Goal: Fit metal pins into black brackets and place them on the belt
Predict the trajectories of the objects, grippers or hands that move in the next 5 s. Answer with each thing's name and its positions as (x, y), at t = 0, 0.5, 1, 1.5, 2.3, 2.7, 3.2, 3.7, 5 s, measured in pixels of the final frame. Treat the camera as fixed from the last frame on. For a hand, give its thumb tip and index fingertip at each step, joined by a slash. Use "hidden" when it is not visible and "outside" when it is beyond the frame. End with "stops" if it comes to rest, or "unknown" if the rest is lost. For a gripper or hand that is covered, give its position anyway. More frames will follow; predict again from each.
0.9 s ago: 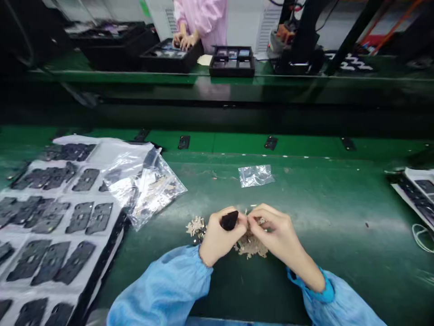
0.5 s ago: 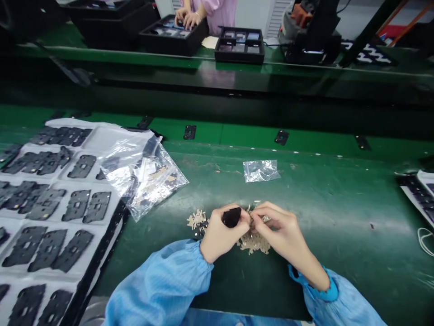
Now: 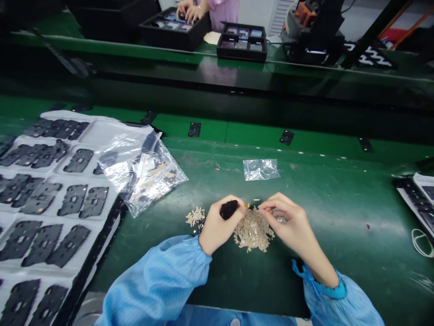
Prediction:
black plastic bracket: (229, 209) (232, 212) (234, 218) (227, 208) (236, 221) (235, 221) (230, 210) (224, 190) (232, 193)
small metal pin component: (247, 206) (251, 211) (251, 211) (259, 204) (253, 209) (250, 205) (252, 210) hidden hidden
left hand: (244, 208)/(245, 211) (250, 213)/(251, 215) (249, 215)/(252, 214) (240, 207)/(244, 213) (248, 218)/(255, 213) (246, 213)/(255, 203) (249, 210)/(253, 212) (229, 192)/(227, 185) (237, 197)/(233, 187)
right hand: (263, 211)/(259, 212) (257, 213)/(253, 210) (254, 215)/(252, 216) (264, 206)/(263, 209) (255, 211)/(254, 213) (256, 214)/(251, 206) (255, 213)/(255, 213) (259, 211)/(248, 212) (260, 204)/(246, 206)

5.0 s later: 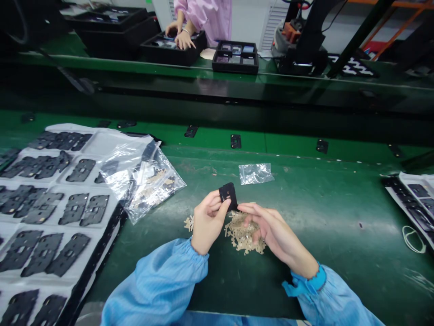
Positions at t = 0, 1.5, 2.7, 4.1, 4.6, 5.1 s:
black plastic bracket: (228, 197) (237, 209) (234, 221) (274, 138) stops
black plastic bracket: (191, 131) (191, 131) (191, 131) (238, 179) (166, 230) (182, 232)
left hand: (232, 200)/(229, 190) (239, 209)/(238, 200) (242, 218)/(247, 216) (248, 183)/(239, 168) (190, 218)/(192, 211) (195, 227)/(195, 232)
right hand: (254, 206)/(241, 208) (249, 216)/(243, 209) (257, 220)/(243, 215) (243, 174)/(233, 173) (244, 217)/(237, 217) (252, 212)/(245, 212)

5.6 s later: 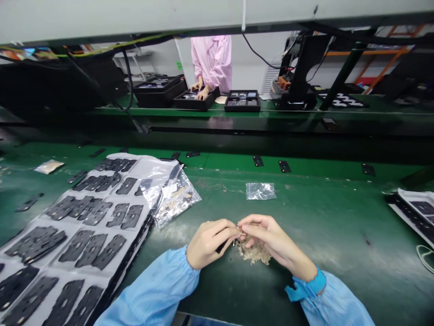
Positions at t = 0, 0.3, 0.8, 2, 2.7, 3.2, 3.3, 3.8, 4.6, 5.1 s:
black plastic bracket: (222, 244) (237, 216) (239, 216) (236, 218) (233, 214) (236, 217) (235, 217) (236, 220) (238, 221) (239, 222)
small metal pin component: (239, 229) (254, 215) (253, 217) (250, 219) (249, 217) (252, 219) (252, 218) (249, 220) (255, 215) (249, 217)
left hand: (233, 237)/(242, 236) (250, 215)/(252, 215) (252, 218)/(254, 222) (248, 224)/(250, 225) (245, 220)/(248, 219) (250, 220)/(251, 222) (249, 218)/(250, 222) (245, 221)/(249, 225) (248, 222)/(251, 220) (249, 220)/(254, 217)
right hand: (243, 229)/(239, 229) (258, 219)/(257, 213) (256, 215)/(254, 217) (253, 221)/(250, 223) (263, 228)/(254, 229) (254, 219)/(254, 222) (254, 219)/(254, 221) (251, 221)/(250, 224) (257, 215)/(259, 218) (253, 220)/(250, 219)

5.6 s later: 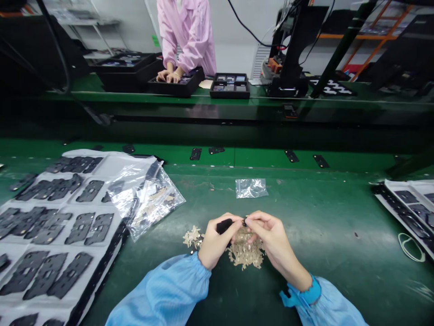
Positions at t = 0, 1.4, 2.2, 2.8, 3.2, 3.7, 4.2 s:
black plastic bracket: (224, 225) (222, 208) (223, 211) (224, 215) (228, 217) (224, 209) (232, 227)
left hand: (242, 223)/(245, 224) (226, 210)/(226, 201) (226, 210)/(228, 202) (228, 211)/(231, 204) (230, 214)/(235, 206) (226, 211)/(230, 200) (229, 218)/(231, 213)
right hand: (246, 222)/(246, 222) (247, 220)/(235, 227) (247, 218)/(237, 224) (245, 222)/(236, 222) (239, 224)/(238, 228) (240, 226)/(235, 223) (245, 227)/(243, 228)

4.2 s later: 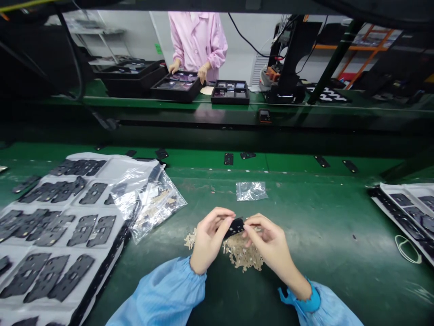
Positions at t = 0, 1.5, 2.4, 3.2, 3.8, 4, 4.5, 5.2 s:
black plastic bracket: (234, 227) (267, 174) (328, 165) stops
black plastic bracket: (248, 155) (248, 155) (266, 154) (180, 228) (184, 235) (184, 234) (169, 239) (183, 246)
left hand: (231, 219)/(233, 215) (245, 243)/(251, 217) (233, 230)/(244, 224) (193, 216)/(204, 209) (197, 234)/(195, 232) (195, 231)/(193, 234) (190, 235)/(190, 233) (206, 233)/(208, 234)
right hand: (246, 228)/(244, 229) (274, 184)/(268, 185) (260, 157)/(261, 154) (229, 225)/(224, 219) (244, 223)/(237, 225) (245, 223)/(239, 225) (235, 230)/(230, 232) (209, 241)/(211, 238)

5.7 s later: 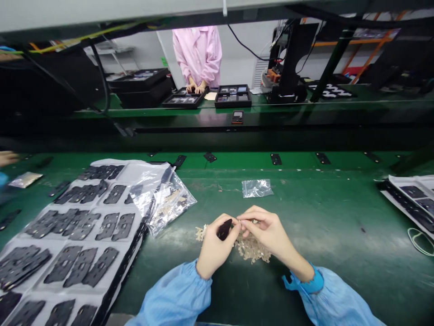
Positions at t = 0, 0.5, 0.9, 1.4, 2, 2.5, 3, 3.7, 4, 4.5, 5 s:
black plastic bracket: (224, 229) (239, 222) (238, 223) (231, 217) (235, 221) (238, 226) (231, 219) (231, 219) (242, 229) (238, 231) (232, 220)
small metal pin component: (239, 221) (254, 217) (252, 219) (246, 215) (251, 219) (250, 219) (252, 216) (265, 206) (261, 208) (251, 217) (251, 217)
left hand: (240, 224)/(240, 230) (251, 222)/(253, 227) (250, 222)/(251, 228) (241, 220)/(244, 219) (249, 223)/(250, 224) (248, 223)/(251, 223) (241, 219)/(245, 222) (241, 217)/(244, 220) (250, 228)/(246, 231) (248, 224)/(254, 221) (247, 217)/(250, 219)
right hand: (241, 223)/(236, 221) (259, 221)/(253, 225) (256, 221)/(254, 227) (266, 228)/(256, 233) (254, 219)/(252, 220) (251, 222)/(250, 224) (254, 218)/(254, 220) (267, 207)/(267, 209) (264, 208)/(264, 211) (252, 219)/(253, 222) (255, 216)/(254, 217)

